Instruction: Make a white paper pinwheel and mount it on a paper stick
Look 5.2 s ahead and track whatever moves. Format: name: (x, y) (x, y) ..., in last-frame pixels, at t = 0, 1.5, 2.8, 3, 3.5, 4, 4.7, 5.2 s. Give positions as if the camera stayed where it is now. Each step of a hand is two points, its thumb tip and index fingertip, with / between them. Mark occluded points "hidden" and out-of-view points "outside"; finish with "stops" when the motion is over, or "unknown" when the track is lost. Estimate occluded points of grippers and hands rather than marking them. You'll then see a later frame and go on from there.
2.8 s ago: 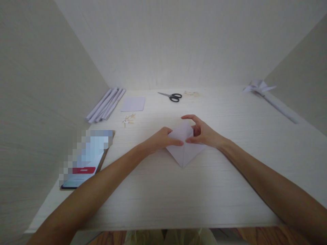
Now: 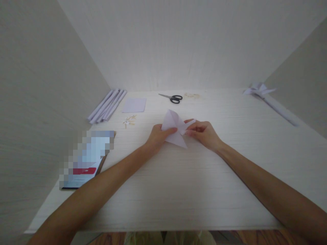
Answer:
right hand: (186, 133)/(186, 132) (182, 129)/(185, 133) (181, 129)/(184, 133) (182, 130)/(185, 133) (181, 129)/(185, 133) (181, 129)/(185, 134) (182, 129)/(189, 127) (184, 129)/(197, 118)

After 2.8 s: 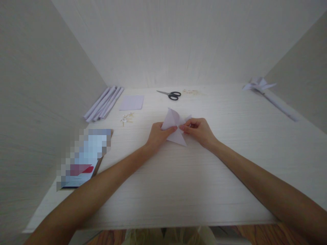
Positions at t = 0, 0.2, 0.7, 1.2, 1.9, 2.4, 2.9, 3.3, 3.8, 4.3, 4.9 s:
white paper pinwheel sheet: (177, 127) (177, 127) (177, 127) (177, 127) (178, 127) (179, 127) (183, 141) (184, 141) (182, 134) (177, 125) (177, 125)
left hand: (178, 127)/(175, 129) (178, 127)/(175, 128) (177, 127)/(176, 128) (178, 127)/(175, 129) (178, 127)/(175, 128) (179, 128)/(177, 128) (179, 128)/(180, 136) (182, 141)/(180, 140) (181, 133)/(179, 132) (175, 124)/(175, 123) (177, 125)/(177, 125)
right hand: (180, 126)/(183, 130) (180, 127)/(183, 130) (179, 126)/(183, 130) (179, 126)/(183, 131) (180, 126)/(187, 124) (182, 126)/(195, 114) (186, 139)/(184, 117) (184, 139)/(183, 117) (188, 125)/(190, 111) (184, 131)/(184, 128) (180, 126)/(184, 130)

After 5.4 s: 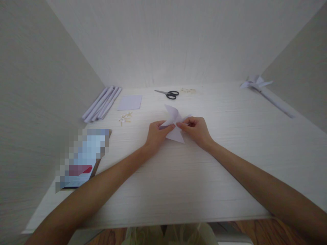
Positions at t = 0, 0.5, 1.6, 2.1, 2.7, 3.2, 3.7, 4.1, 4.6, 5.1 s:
white paper pinwheel sheet: (175, 124) (176, 123) (185, 140) (184, 142) (183, 141) (182, 139) (173, 121) (175, 122) stops
left hand: (176, 125)/(175, 126) (176, 125)/(175, 127) (179, 136)/(180, 140) (179, 143)/(180, 144) (180, 141)/(177, 142) (179, 138)/(177, 139) (171, 120)/(170, 121) (173, 122)/(172, 123) (174, 124)/(174, 124) (175, 125)/(174, 126)
right hand: (177, 124)/(182, 128) (179, 124)/(191, 117) (184, 141)/(183, 123) (184, 142)/(181, 124) (183, 141)/(180, 122) (182, 136)/(184, 119) (183, 131)/(183, 126) (182, 125)/(182, 126) (178, 125)/(181, 128) (178, 124)/(182, 127)

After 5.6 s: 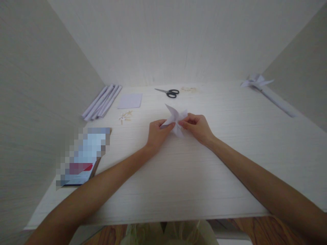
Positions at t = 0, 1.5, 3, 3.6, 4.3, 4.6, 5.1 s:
right hand: (179, 122)/(181, 126) (178, 122)/(181, 125) (181, 120)/(193, 109) (182, 121)/(192, 110) (180, 123)/(190, 111) (180, 123)/(190, 110) (199, 109)/(194, 111)

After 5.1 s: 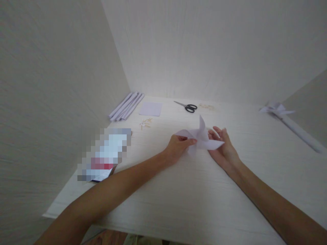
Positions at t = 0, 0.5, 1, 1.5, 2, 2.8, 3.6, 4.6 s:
white paper pinwheel sheet: (200, 139) (203, 157) (199, 161) (199, 168) (201, 168) (192, 137) (186, 127) (188, 129)
small wooden toothpick pin: hidden hidden hidden (148, 119) (151, 117) hidden (193, 130) (193, 131)
left hand: (199, 141)/(198, 138) (199, 155)/(202, 150) (191, 160)/(200, 156) (191, 165)/(201, 161) (193, 167)/(203, 160) (191, 139)/(193, 133) (184, 129)/(183, 128) (187, 131)/(186, 131)
right hand: (223, 128)/(216, 129) (202, 131)/(206, 133) (158, 121)/(157, 121) (148, 119)/(148, 120) (152, 114)/(153, 115) (199, 124)/(201, 123) (197, 133)/(193, 134) (195, 132)/(195, 138)

